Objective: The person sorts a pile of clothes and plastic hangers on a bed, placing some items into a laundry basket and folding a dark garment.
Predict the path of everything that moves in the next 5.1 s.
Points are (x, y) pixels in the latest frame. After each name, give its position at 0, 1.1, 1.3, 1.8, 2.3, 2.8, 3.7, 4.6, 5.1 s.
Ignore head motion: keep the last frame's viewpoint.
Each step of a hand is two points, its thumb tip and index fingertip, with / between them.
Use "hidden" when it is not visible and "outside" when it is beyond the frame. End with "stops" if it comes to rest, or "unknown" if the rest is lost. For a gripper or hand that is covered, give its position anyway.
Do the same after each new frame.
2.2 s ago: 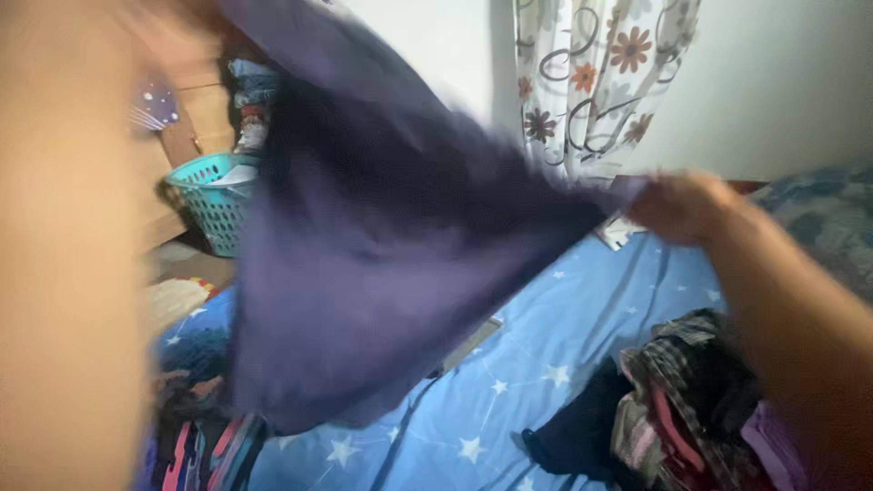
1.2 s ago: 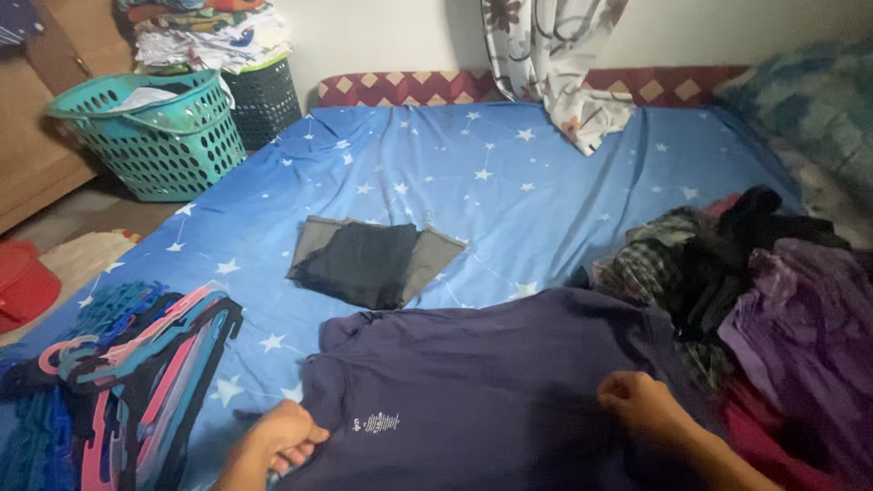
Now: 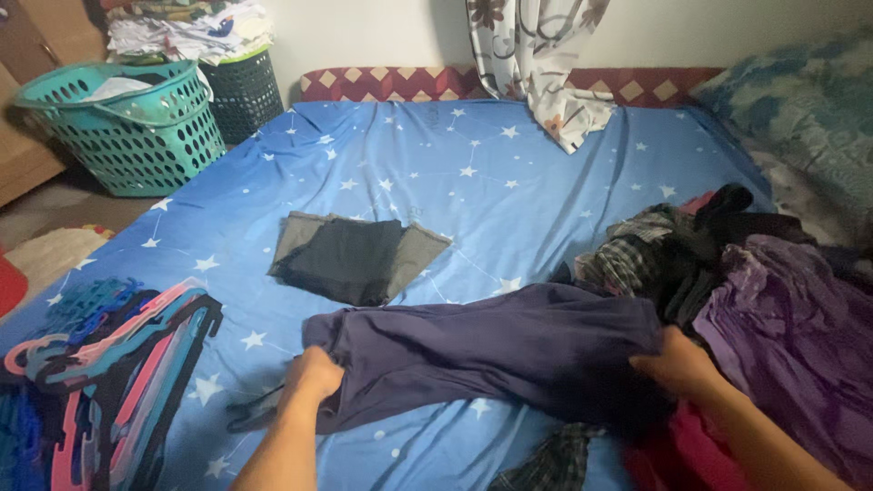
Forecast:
dark purple tank top: (484, 352) (485, 327) (489, 222) (495, 199) (483, 319) (466, 174) (473, 347) (471, 343) (462, 340)
left hand: (343, 363)/(327, 367) (305, 261)/(304, 267) (252, 100)/(247, 110) (214, 206)/(214, 192) (267, 288)/(267, 287) (209, 187)/(214, 177) (273, 440)/(276, 427) (375, 372)/(365, 348) (393, 345)/(396, 319)
right hand: (635, 360)/(663, 348) (720, 277)/(736, 295) (782, 157)/(792, 180) (701, 277)/(714, 284) (747, 258)/(759, 246) (748, 119)/(800, 67) (713, 375)/(708, 374) (617, 322)/(631, 317) (520, 331)/(516, 308)

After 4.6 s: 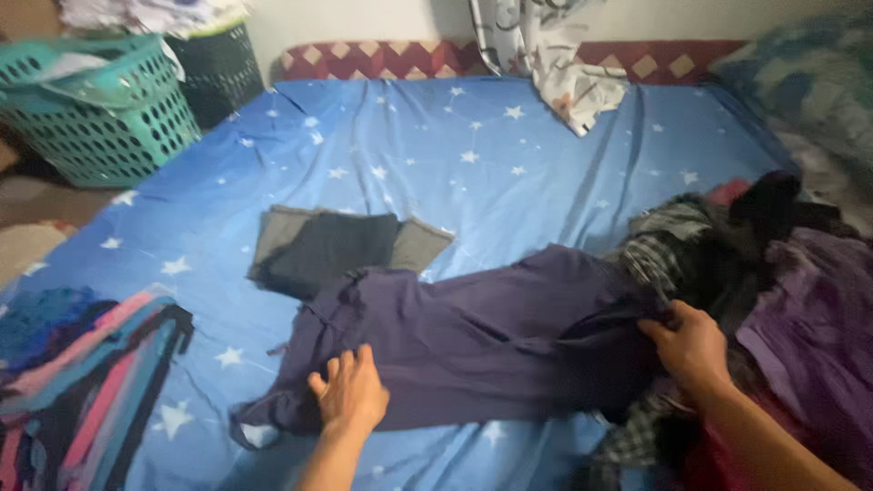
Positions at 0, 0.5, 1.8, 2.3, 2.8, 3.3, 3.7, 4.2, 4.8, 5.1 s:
dark purple tank top: (477, 348) (467, 345) (468, 357) (475, 364) (475, 377) (432, 384) (358, 381) (313, 386) (301, 337) (334, 308)
left hand: (368, 384)/(355, 356) (388, 353)/(390, 322) (303, 346)/(311, 328) (316, 334)/(288, 328) (350, 353)/(329, 342) (411, 312)/(418, 310) (285, 379)/(302, 377) (373, 313)/(360, 329) (322, 175)/(329, 176) (327, 173)/(317, 162)
right hand: (645, 323)/(660, 317) (534, 334)/(528, 308) (634, 293)/(627, 275) (612, 297)/(648, 294) (622, 317)/(632, 341) (477, 231)/(459, 232) (405, 346)/(432, 310) (416, 353)/(406, 329) (394, 199)/(391, 207) (386, 185)/(392, 191)

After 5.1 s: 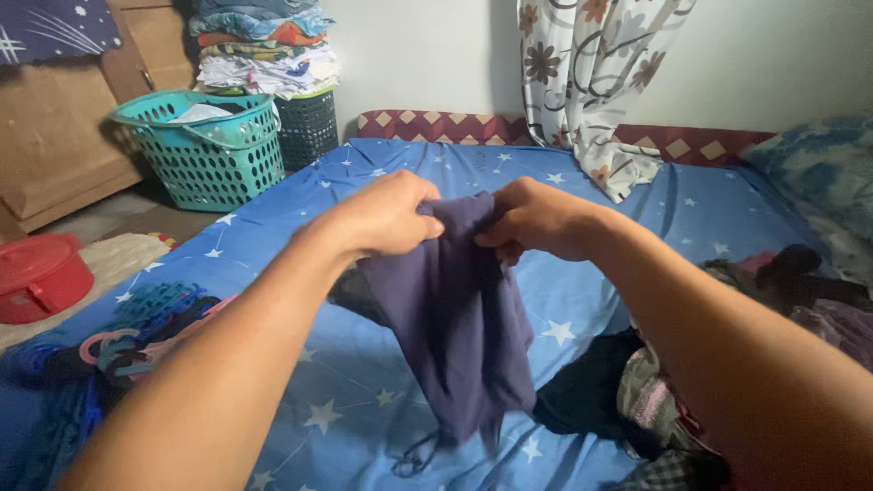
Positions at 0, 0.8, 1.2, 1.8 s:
dark purple tank top: (457, 316) (508, 188) (517, 316) (517, 316)
left hand: (444, 223)/(432, 214) (508, 118)/(501, 114) (478, 359)/(490, 346) (595, 448)/(595, 427)
right hand: (484, 235)/(486, 240) (603, 338)/(599, 328) (593, 397)/(595, 382) (670, 381)/(642, 365)

